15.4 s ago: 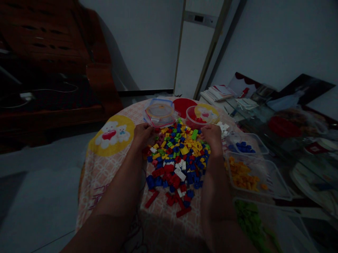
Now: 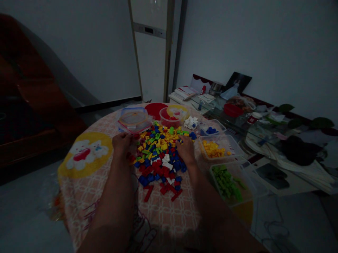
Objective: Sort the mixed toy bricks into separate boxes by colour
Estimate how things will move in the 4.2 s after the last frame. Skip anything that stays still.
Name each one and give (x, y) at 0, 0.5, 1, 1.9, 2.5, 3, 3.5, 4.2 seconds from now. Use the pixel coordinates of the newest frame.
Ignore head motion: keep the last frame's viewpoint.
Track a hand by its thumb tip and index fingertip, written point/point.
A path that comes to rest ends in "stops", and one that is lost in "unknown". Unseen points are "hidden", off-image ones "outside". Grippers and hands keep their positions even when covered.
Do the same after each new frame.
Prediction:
pile of mixed-colour toy bricks: (161, 156) (162, 154) (160, 153) (163, 151) (168, 149) stops
right hand: (176, 141)/(176, 137) (159, 190)/(157, 171) (168, 161)/(161, 153) (184, 153)/(185, 146) (187, 153)/(186, 145) stops

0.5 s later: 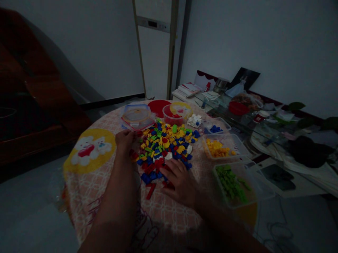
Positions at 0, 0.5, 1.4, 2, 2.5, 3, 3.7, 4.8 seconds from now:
pile of mixed-colour toy bricks: (164, 152) (163, 151) (165, 149) (171, 147) stops
right hand: (161, 188)/(160, 169) (170, 159)/(164, 151) (187, 151)/(188, 144) (190, 151)/(189, 144) (191, 152)/(189, 144) (192, 152)/(189, 144) (192, 152)/(191, 145) (198, 151)/(195, 145)

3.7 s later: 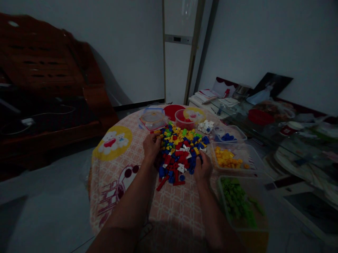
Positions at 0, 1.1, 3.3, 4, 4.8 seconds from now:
left hand: (159, 138)/(160, 135) (187, 134)/(183, 132) (182, 133)/(179, 135) (170, 138)/(171, 137) (155, 133)/(155, 132)

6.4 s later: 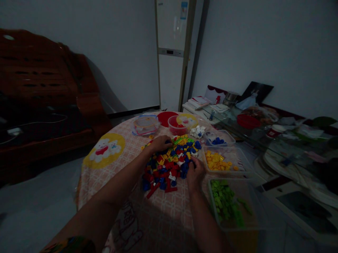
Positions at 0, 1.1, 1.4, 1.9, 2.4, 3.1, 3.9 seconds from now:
pile of mixed-colour toy bricks: (168, 162) (170, 163) (169, 164) (168, 163) (169, 165) (169, 165) (165, 168)
left hand: (171, 145)/(171, 144) (190, 144)/(187, 142) (187, 148)/(183, 149) (179, 163)/(177, 161) (171, 142)/(170, 139) (173, 148)/(175, 146) (175, 168)/(176, 167)

